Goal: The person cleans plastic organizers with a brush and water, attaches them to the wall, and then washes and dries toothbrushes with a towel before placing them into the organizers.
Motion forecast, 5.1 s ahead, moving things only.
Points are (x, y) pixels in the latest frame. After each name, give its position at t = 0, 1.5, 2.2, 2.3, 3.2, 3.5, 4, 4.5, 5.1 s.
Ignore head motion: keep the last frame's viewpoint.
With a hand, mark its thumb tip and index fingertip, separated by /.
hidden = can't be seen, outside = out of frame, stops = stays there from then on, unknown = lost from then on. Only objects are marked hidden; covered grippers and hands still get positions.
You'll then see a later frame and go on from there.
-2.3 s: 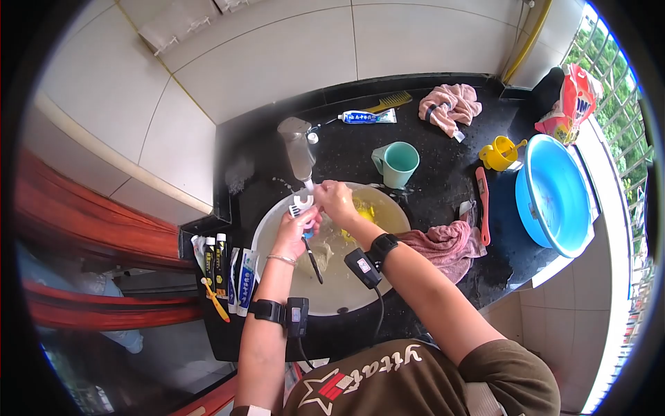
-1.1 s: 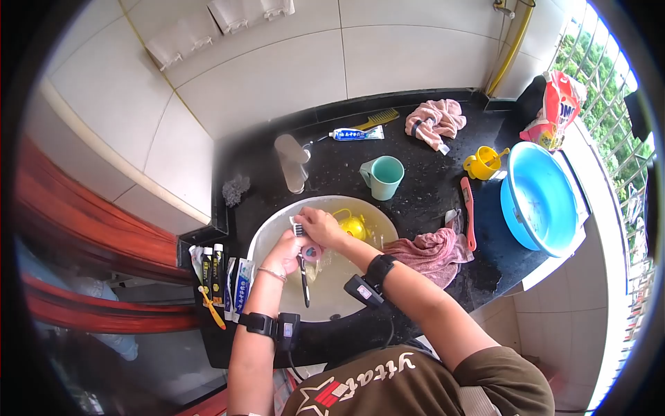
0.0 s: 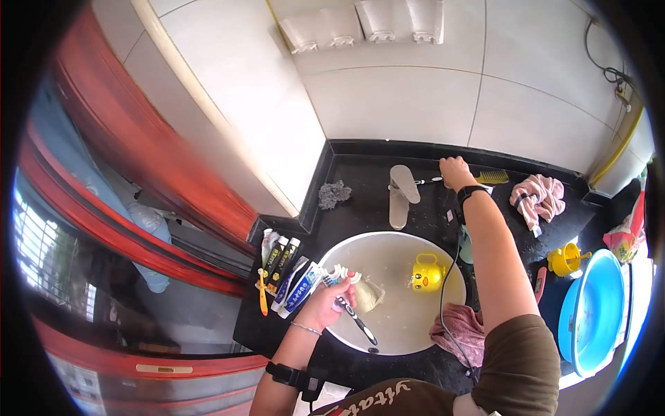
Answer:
black and white toothbrush: (350, 311) (382, 316) (378, 316) (379, 316) (372, 313) (365, 307) (361, 299) (360, 301) (361, 295)
blue U-shaped toothbrush: (340, 293) (359, 287) (361, 286) (363, 285) (355, 274) (350, 270) (340, 263) (340, 265) (332, 269)
pink U-shaped toothbrush: (347, 287) hidden hidden hidden (361, 273) (357, 270) hidden hidden hidden
blue and white toothpaste tube: (470, 186) (384, 269) (394, 288) (395, 289) (396, 314) (388, 306) (382, 295) (380, 297) (376, 291)
left hand: (349, 279)/(354, 276) (396, 284)/(387, 278) (396, 284)/(391, 275) (397, 285)/(393, 275) (384, 272)/(378, 276) (379, 271)/(372, 271) (371, 262)/(363, 261) (368, 264)/(361, 264) (353, 259)/(350, 266)
right hand: (449, 176)/(446, 168) (404, 288)/(403, 292) (403, 285)/(395, 290) (402, 288)/(394, 293) (389, 286)/(377, 294) (384, 302)/(375, 306) (393, 306)/(382, 304) (392, 307)/(381, 311) (404, 313)/(391, 310)

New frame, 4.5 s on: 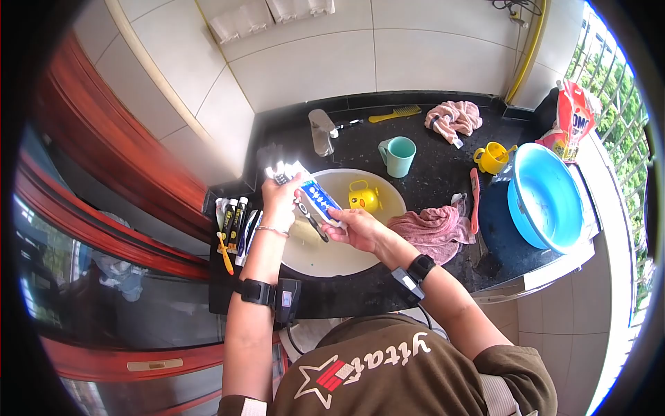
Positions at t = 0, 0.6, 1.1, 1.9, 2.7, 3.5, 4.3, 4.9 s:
black and white toothbrush: (303, 209) (307, 216) (346, 233) (340, 249) (333, 243) (330, 244) (334, 248) (317, 237)
blue U-shaped toothbrush: (279, 180) (276, 199) (326, 211) hidden (330, 211) (344, 208) (344, 213) (330, 209)
blue and white toothpaste tube: (317, 197) (313, 196) (366, 195) (447, 158) stops
left hand: (301, 174)/(296, 176) (292, 186)/(290, 192) (340, 199)/(346, 206) (365, 220)/(364, 202) (343, 221)/(343, 212) (353, 217)/(344, 209) (338, 208)/(343, 219) (331, 206)/(331, 214)
right hand: (332, 209)/(325, 218) (342, 205)/(331, 210) (393, 190)/(391, 195) (332, 190)/(337, 198) (336, 189)/(331, 197) (356, 166)/(346, 178) (348, 181)/(337, 180) (341, 190)/(335, 186)

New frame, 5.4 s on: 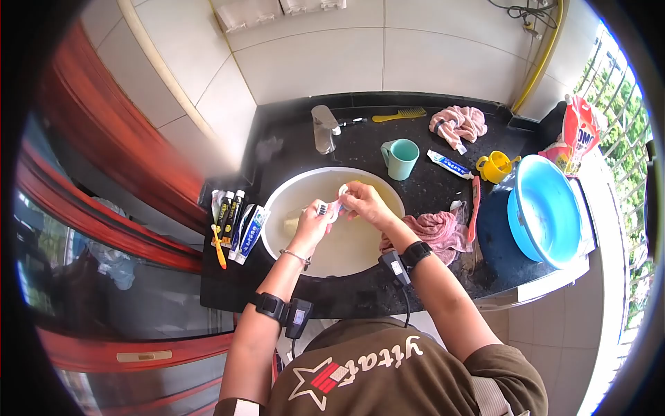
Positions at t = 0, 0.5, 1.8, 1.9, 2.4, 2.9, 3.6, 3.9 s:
black and white toothbrush: (312, 239) (312, 218) (322, 247) (321, 243) (320, 239) (314, 236) (331, 245) (324, 241)
blue U-shaped toothbrush: (332, 210) (331, 200) (342, 218) (338, 217) (334, 203) (322, 201) (328, 212) (330, 205)
left hand: (332, 203)/(332, 215) (334, 217)/(343, 194) (340, 210)/(339, 213) (335, 208)/(334, 211) (324, 198)/(327, 205) (313, 197)/(320, 208) (325, 205)/(337, 212) (331, 205)/(336, 214)
right hand: (344, 193)/(339, 197) (344, 179)/(342, 189) (343, 192)/(338, 200) (345, 192)/(338, 201) (341, 203)/(336, 197) (340, 204)/(334, 200) (340, 194)/(341, 194) (346, 196)/(345, 192)

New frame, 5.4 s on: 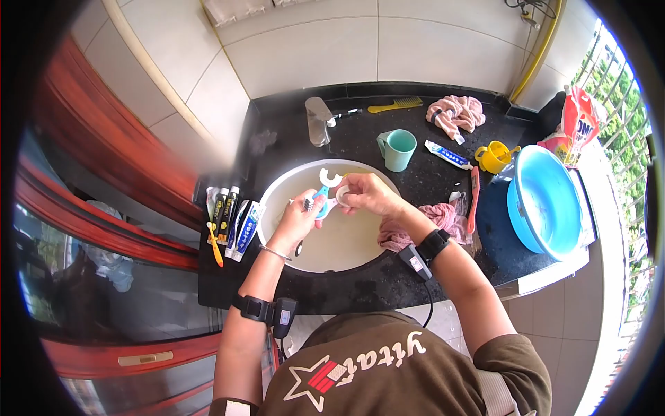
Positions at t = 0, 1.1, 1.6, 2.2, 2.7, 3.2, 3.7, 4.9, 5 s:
black and white toothbrush: (303, 228) (316, 233) (315, 237) (330, 236) (331, 235) (297, 208) (316, 183) (321, 178) (307, 178)
blue U-shaped toothbrush: (323, 192) (332, 201) (326, 203) (327, 203) (316, 196) (307, 190) (324, 166) (319, 177) (310, 175)
pink U-shaped toothbrush: (332, 203) (339, 197) (332, 200) (336, 195) (324, 189) (313, 184) (329, 160) hidden hidden
left hand: (325, 195)/(324, 208) (336, 203)/(336, 214) (324, 198)/(327, 208) (325, 194)/(331, 201) (332, 193)/(339, 206) (309, 184)/(308, 177) (326, 158)/(327, 159) (299, 154)/(302, 149) (290, 150)/(298, 151)
right hand: (344, 199)/(338, 194) (335, 191)/(338, 193) (334, 183)/(327, 178) (336, 181)/(327, 187) (325, 169)/(335, 185) (319, 149)/(317, 159) (336, 134)/(334, 133) (305, 154)/(303, 151) (298, 156)/(298, 155)

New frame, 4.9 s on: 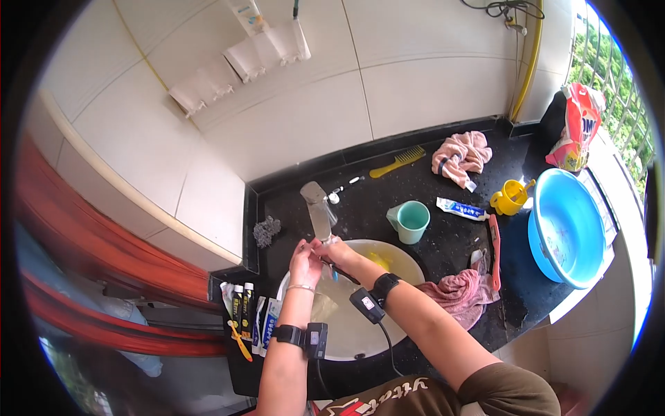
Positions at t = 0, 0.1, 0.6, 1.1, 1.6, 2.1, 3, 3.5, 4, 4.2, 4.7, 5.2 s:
black and white toothbrush: (335, 267) (320, 269) (344, 269) (319, 262) (298, 257) (248, 122) (264, 103) stops
blue U-shaped toothbrush: (332, 266) (323, 266) (326, 265) (328, 264) (331, 263) (352, 274) (345, 275) (347, 266) hidden hidden hidden (318, 270)
left hand: (307, 244)/(309, 237) (296, 241)/(305, 240) (329, 241)/(329, 233) (315, 251)/(315, 255) (296, 248)/(298, 245) (252, 115)/(255, 110) (306, 222)/(302, 219) (347, 262)/(350, 263) (333, 245)/(341, 250) (338, 250)/(333, 249) (333, 244)/(336, 243) (312, 242)/(323, 251)
right hand: (313, 247)/(311, 243) (306, 251)/(306, 250) (337, 273)/(346, 271) (311, 262)/(317, 260) (329, 253)/(324, 241) (336, 265)/(334, 265) (336, 255)/(335, 263) (340, 248)/(342, 245) (336, 251)/(337, 239) (323, 246)/(326, 241) (324, 238)/(320, 243) (332, 215)/(325, 190)

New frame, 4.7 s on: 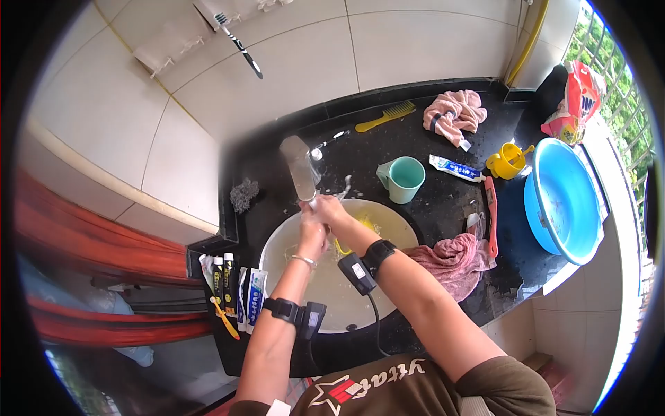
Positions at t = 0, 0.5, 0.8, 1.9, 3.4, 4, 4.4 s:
blue U-shaped toothbrush: hidden (302, 235) (292, 251) (283, 281) (296, 273) hidden hidden
pink U-shaped toothbrush: hidden hidden hidden hidden (295, 274) (336, 208) (327, 213)
left hand: (317, 205)/(320, 203) (294, 203)/(307, 213) (285, 219)/(288, 225) (277, 254)/(277, 260) (282, 250)/(286, 252) (298, 196)/(294, 186) (321, 167)/(319, 152)
right hand: (307, 199)/(302, 204) (318, 172)/(308, 143) (322, 211)/(319, 196) (354, 263)/(354, 260) (318, 243)/(320, 239) (337, 219)/(332, 206) (328, 218)/(321, 211)

